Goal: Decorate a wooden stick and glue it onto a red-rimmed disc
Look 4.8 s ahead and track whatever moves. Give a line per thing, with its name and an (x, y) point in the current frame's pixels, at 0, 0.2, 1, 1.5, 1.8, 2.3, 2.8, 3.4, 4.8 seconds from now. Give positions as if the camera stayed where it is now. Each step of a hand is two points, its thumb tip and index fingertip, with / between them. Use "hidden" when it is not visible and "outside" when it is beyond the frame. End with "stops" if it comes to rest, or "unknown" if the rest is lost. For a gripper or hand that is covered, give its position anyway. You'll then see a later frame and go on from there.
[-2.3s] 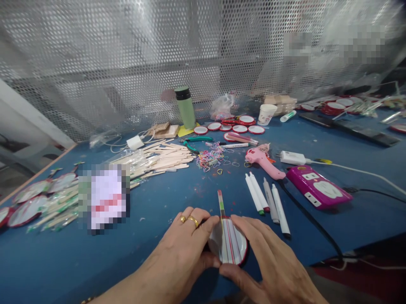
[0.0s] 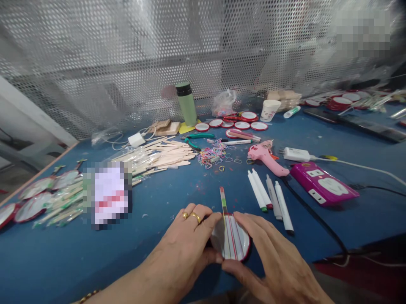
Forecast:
red-rimmed disc with striped handle: (231, 238) (231, 238) (230, 239) (227, 240) (227, 240) (226, 239) (227, 240) (226, 240) (222, 245)
left hand: (214, 245)/(224, 221) (215, 246)/(224, 222) (212, 249)/(225, 220) (211, 253)/(222, 228) (212, 252)/(219, 231) (213, 249)/(219, 228) (211, 250)/(218, 228) (214, 252)/(217, 229) (153, 170)/(160, 173)
right hand: (228, 259)/(232, 217) (229, 258)/(232, 216) (229, 259)/(232, 213) (229, 260)/(231, 218) (229, 261)/(230, 218) (228, 261)/(230, 215) (228, 261)/(228, 216) (227, 260)/(227, 218) (204, 151)/(206, 144)

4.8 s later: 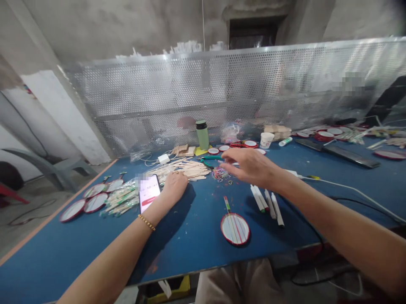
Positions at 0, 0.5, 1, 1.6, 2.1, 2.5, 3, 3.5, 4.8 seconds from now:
thin wooden stick: hidden (194, 187) (192, 181) (200, 176) (199, 174) (192, 173) (187, 161) (189, 167) (195, 174)
green-handled cutting pliers: (209, 160) (203, 161) (207, 153) (200, 168) (206, 171) (211, 173) (212, 174) (208, 182) (208, 185)
left hand: (181, 180)/(184, 183) (195, 188)/(195, 189) (196, 180)/(196, 182) (202, 179)/(201, 180) (202, 177)/(200, 179) (197, 176)/(197, 170) (185, 167)/(186, 167) (189, 170)/(190, 173) (193, 176)/(194, 182)
right hand: (222, 165)/(222, 162) (206, 166)/(208, 162) (210, 151)/(212, 152) (208, 173)/(209, 181) unknown

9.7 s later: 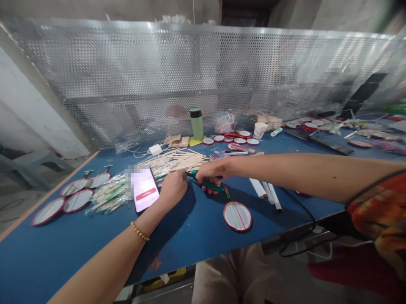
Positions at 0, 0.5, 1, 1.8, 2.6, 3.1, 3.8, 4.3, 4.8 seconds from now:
thin wooden stick: hidden hidden hidden hidden (221, 187) (230, 181) (225, 184) (225, 189) (226, 188)
green-handled cutting pliers: (198, 177) (196, 176) (194, 177) (193, 155) (204, 157) stops
left hand: (181, 178)/(186, 181) (180, 180)/(184, 183) (182, 182)/(187, 183) (184, 177)/(185, 181) (215, 189)/(223, 190) (224, 184)/(230, 187) (221, 186)/(223, 191) (217, 189)/(221, 192) (218, 189)/(223, 193)
right hand: (200, 185)/(201, 188) (199, 186)/(199, 188) (197, 186)/(198, 188) (190, 158)/(199, 153) (234, 184)/(225, 184) (235, 183)/(230, 185) (259, 165)/(259, 163) (260, 166)/(263, 169) (267, 159)/(269, 161)

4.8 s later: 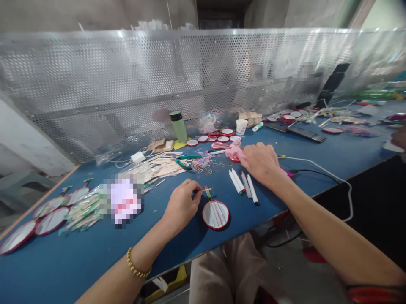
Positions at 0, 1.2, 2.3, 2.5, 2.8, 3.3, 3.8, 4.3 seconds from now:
thin wooden stick: (204, 189) (200, 179) (203, 181) stops
pink hot glue gun: (236, 152) (240, 180) stops
left hand: (197, 191)/(202, 194) (194, 183)/(197, 187) (196, 184)/(199, 188) stops
right hand: (242, 155)/(246, 157) (235, 192)/(245, 206) (233, 196)/(241, 209) (232, 195)/(244, 211) (232, 196)/(244, 212) (233, 196)/(244, 211) (234, 195)/(247, 211) (236, 195)/(248, 210)

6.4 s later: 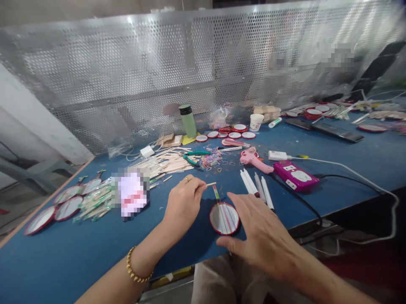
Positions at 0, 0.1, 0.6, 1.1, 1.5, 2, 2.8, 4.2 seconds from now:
right hand: (217, 232)/(226, 199) (213, 240)/(223, 201) (228, 227)/(231, 203) (225, 228)/(227, 204) stops

